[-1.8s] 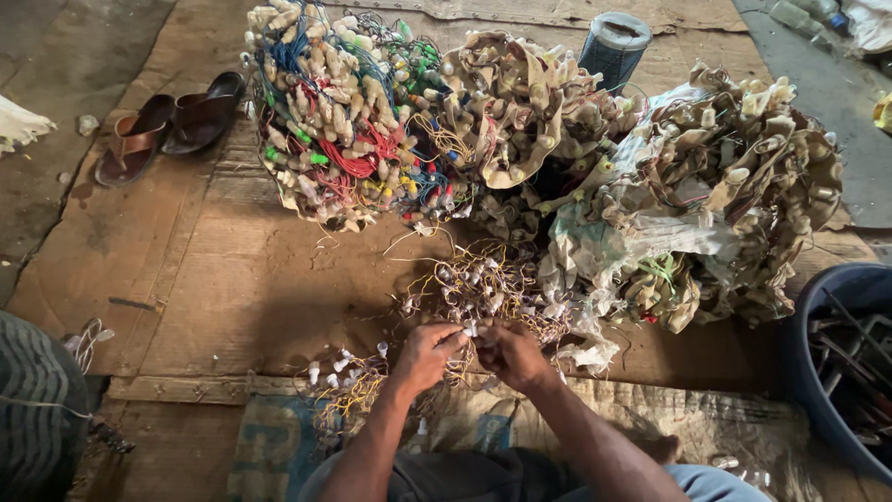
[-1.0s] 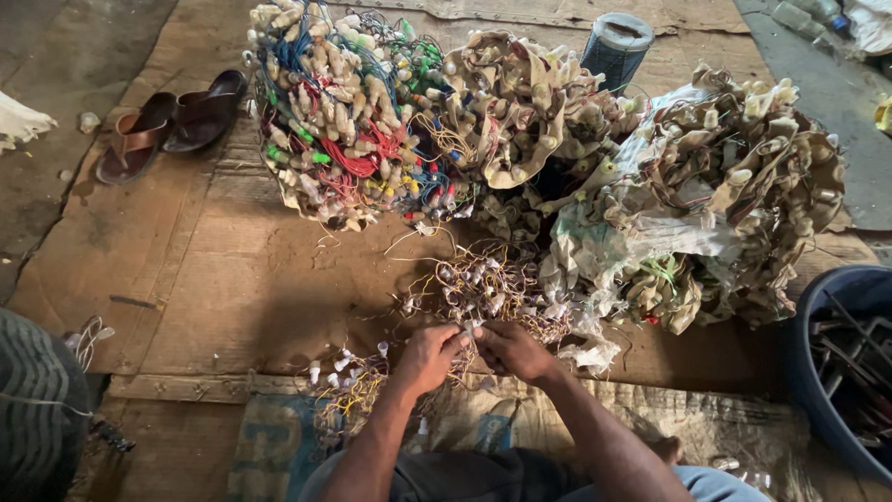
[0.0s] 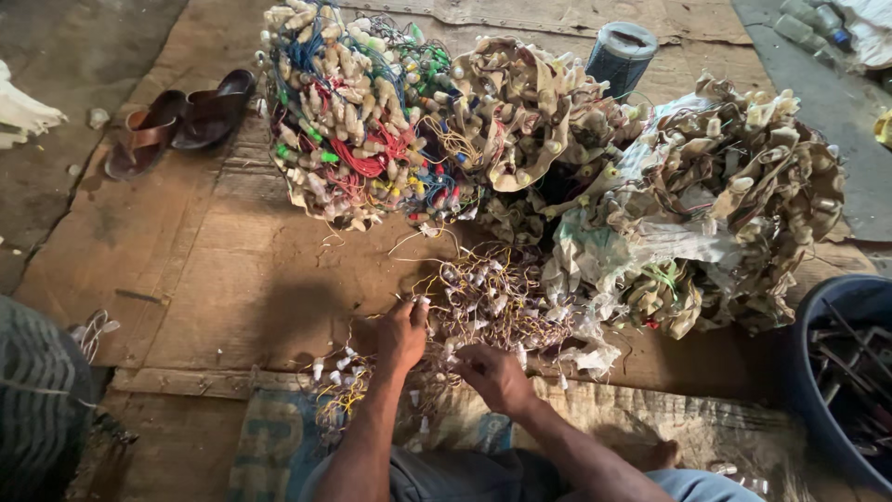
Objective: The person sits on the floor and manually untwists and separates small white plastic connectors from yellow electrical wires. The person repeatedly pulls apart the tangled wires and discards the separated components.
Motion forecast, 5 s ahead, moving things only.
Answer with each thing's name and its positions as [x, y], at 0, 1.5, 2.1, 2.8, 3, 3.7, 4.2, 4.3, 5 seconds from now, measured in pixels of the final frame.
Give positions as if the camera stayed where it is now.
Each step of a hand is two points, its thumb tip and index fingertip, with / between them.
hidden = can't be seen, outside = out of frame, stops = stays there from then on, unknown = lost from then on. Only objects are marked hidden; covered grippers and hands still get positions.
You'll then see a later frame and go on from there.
left hand: [424, 302]/[420, 301] [466, 333]/[463, 331] [469, 336]/[465, 326] [473, 340]/[472, 325] [474, 341]/[474, 329] [439, 313]/[443, 307] [451, 314]/[453, 331] [456, 328]/[456, 332] [470, 347]/[471, 333]
right hand: [458, 367]/[459, 352] [484, 327]/[480, 329] [484, 331]/[478, 317] [489, 332]/[483, 339] [491, 330]/[485, 335] [522, 317]/[519, 327] [573, 322]/[592, 340] [625, 369]/[636, 378] [554, 368]/[549, 353]

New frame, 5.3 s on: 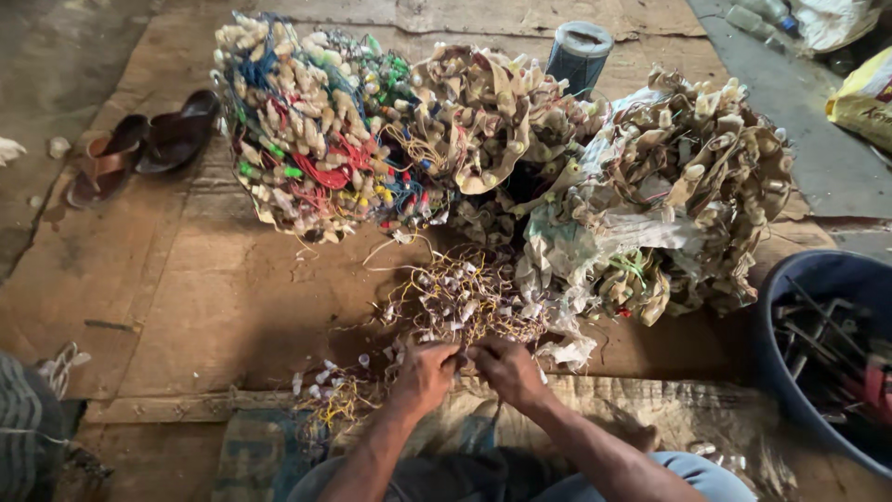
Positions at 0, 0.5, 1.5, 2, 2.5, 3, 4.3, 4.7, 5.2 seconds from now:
left hand: [455, 361]/[462, 347] [462, 356]/[462, 345] [461, 358]/[465, 350] [457, 359]/[463, 344] [459, 373]/[458, 366] [463, 362]/[468, 362] [433, 338]/[433, 341] [444, 358]/[447, 366] [443, 372]/[437, 362]
right hand: [473, 353]/[468, 357] [478, 355]/[474, 342] [482, 345]/[479, 347] [480, 354]/[473, 333] [476, 359]/[485, 358] [502, 341]/[494, 356] [472, 350]/[468, 344] [460, 358]/[448, 339] [455, 386]/[455, 370]

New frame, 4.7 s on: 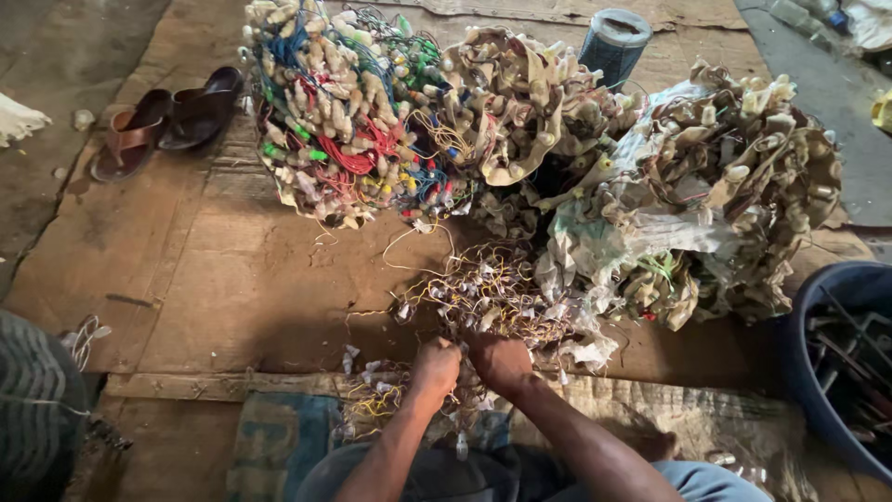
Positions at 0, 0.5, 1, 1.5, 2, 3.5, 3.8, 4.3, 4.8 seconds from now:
left hand: [454, 350]/[456, 358] [452, 364]/[446, 353] [472, 355]/[477, 339] [477, 358]/[479, 355] [476, 354]/[477, 352] [484, 341]/[482, 334] [485, 341]/[482, 332] [479, 344]/[479, 341] [477, 343]/[484, 336]
right hand: [471, 352]/[460, 331] [465, 379]/[465, 363] [481, 337]/[472, 337] [499, 343]/[494, 346] [496, 338]/[493, 345] [497, 339]/[498, 334] [494, 340]/[496, 331] [493, 346]/[500, 350] [500, 341]/[503, 359]

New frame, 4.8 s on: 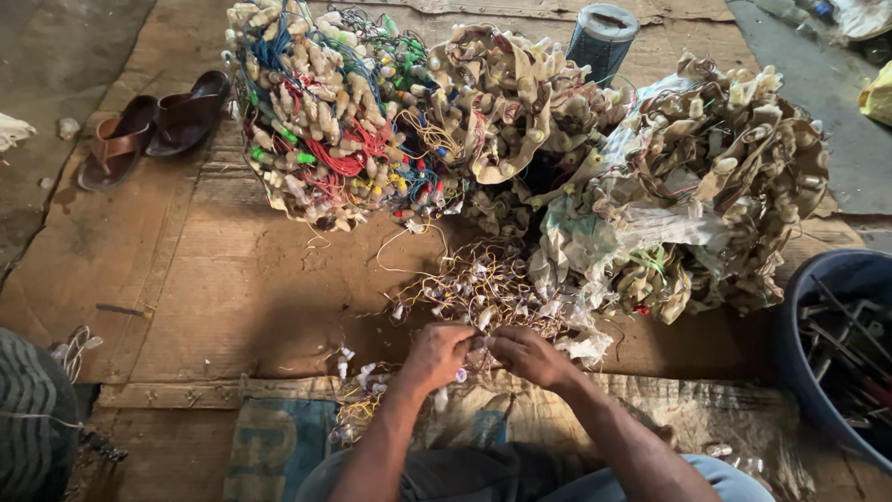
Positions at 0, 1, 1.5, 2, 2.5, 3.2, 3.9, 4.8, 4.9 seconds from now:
left hand: [469, 340]/[477, 333] [418, 292]/[422, 304] [460, 321]/[454, 307] [465, 348]/[463, 344] [467, 351]/[461, 348] [467, 346]/[463, 340] [468, 338]/[466, 324] [449, 333]/[452, 327] [446, 325]/[447, 324]
right hand: [492, 338]/[496, 355] [429, 405]/[434, 379] [484, 328]/[482, 336] [483, 328]/[483, 335] [482, 333]/[485, 343] [491, 320]/[486, 328] [480, 334]/[478, 330] [486, 355]/[490, 377] [484, 374]/[490, 398]

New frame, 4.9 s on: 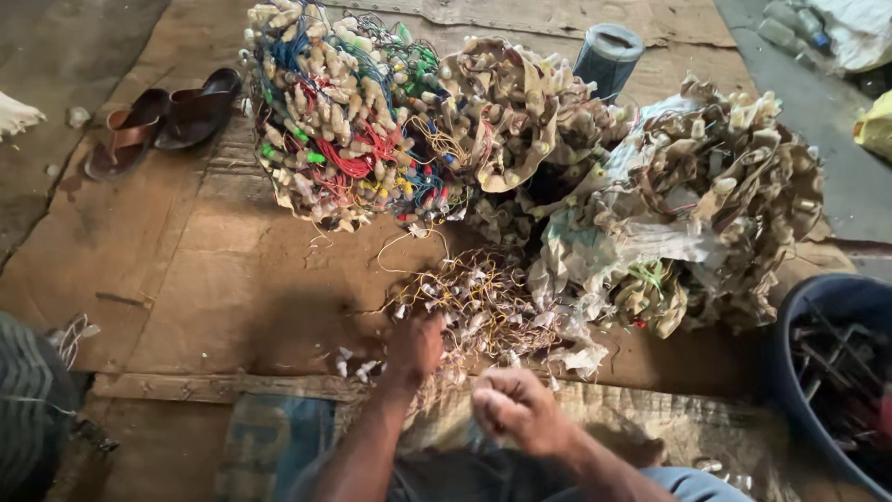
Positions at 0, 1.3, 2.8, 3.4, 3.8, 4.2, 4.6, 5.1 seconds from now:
left hand: [448, 329]/[449, 328] [415, 299]/[415, 302] [476, 347]/[464, 352] [460, 341]/[466, 336] [458, 344]/[463, 337] [461, 340]/[465, 330] [458, 341]/[466, 332] [457, 361]/[459, 344]
right hand: [488, 378]/[492, 402] [458, 385]/[451, 371] [498, 335]/[496, 328] [488, 334]/[483, 335] [480, 343]/[477, 333] [485, 338]/[482, 317] [485, 331]/[485, 349] [483, 342]/[486, 350]

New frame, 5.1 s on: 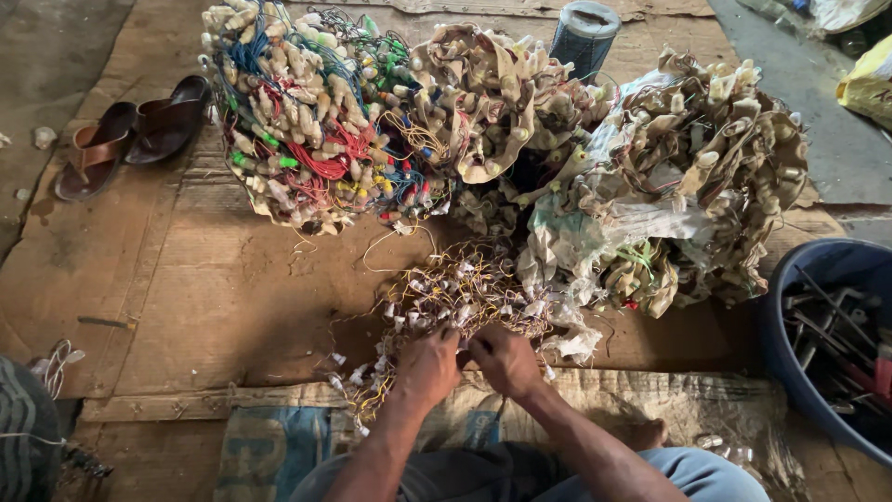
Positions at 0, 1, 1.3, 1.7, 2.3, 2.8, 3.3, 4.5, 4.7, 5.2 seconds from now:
left hand: [451, 361]/[451, 343] [453, 337]/[460, 331] [431, 305]/[429, 314] [411, 291]/[406, 299] [392, 290]/[384, 294] [465, 358]/[467, 350] [462, 352]/[468, 344] [467, 348]/[475, 331] [468, 348]/[477, 336] [468, 352]/[467, 338]
right hand: [475, 340]/[479, 348] [477, 337]/[485, 362] [476, 389]/[470, 407] [462, 369]/[461, 366] [473, 364]/[481, 365] [485, 340]/[485, 346] [481, 346]/[477, 335] [486, 343]/[491, 354] [485, 346]/[490, 356] [499, 330]/[496, 329]

